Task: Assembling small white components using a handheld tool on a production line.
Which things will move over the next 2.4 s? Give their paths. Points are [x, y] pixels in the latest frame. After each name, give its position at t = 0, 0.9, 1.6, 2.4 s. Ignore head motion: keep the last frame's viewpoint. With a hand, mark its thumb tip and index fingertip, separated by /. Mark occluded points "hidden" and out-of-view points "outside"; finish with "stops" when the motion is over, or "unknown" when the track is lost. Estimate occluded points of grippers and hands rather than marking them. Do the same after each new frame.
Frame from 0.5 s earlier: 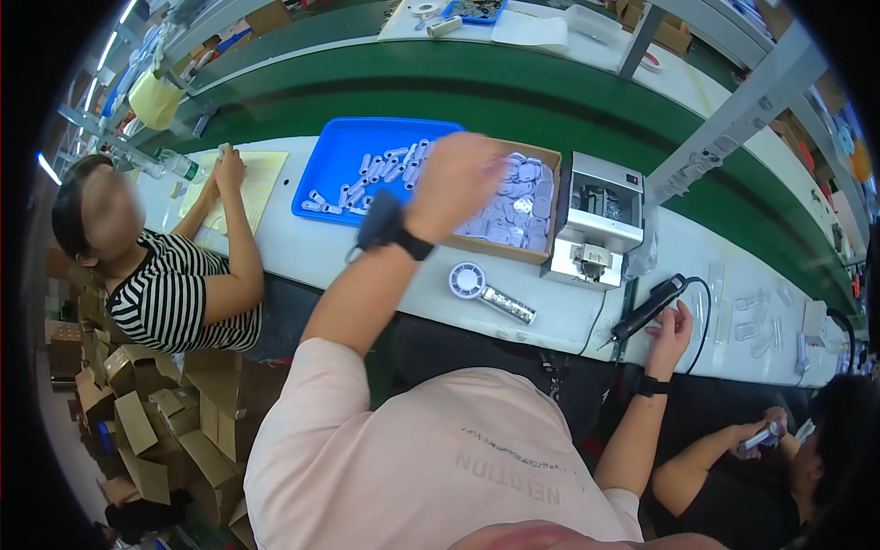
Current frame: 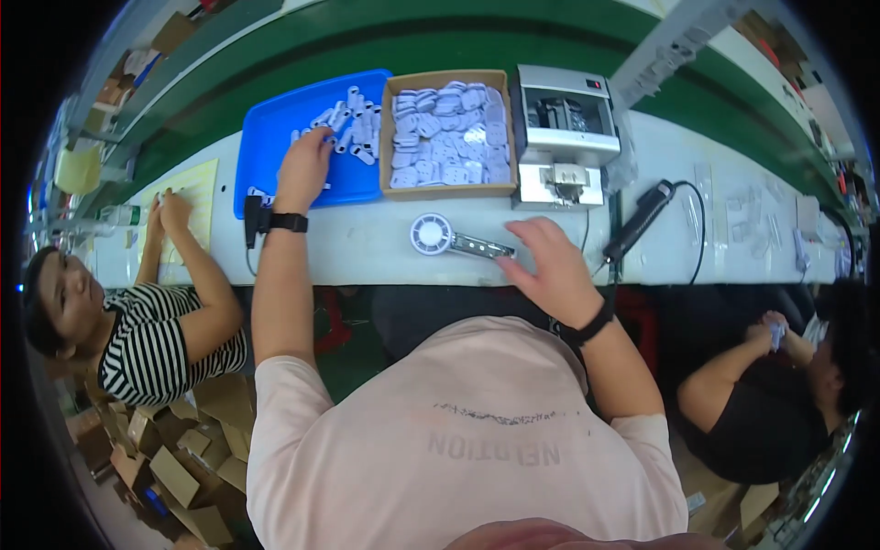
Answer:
small white oblong handle cover: hidden [505, 275] [509, 251] [511, 252]
white handheld fan with open handle: [457, 241] [457, 241] [493, 239] [491, 238]
left hand: [335, 146]/[333, 135] [484, 286]/[490, 257] [495, 259]/[507, 241] [496, 261]/[508, 247]
right hand: [514, 256]/[517, 228] [517, 290]/[515, 267] [521, 264]/[521, 250] [522, 265]/[525, 253]

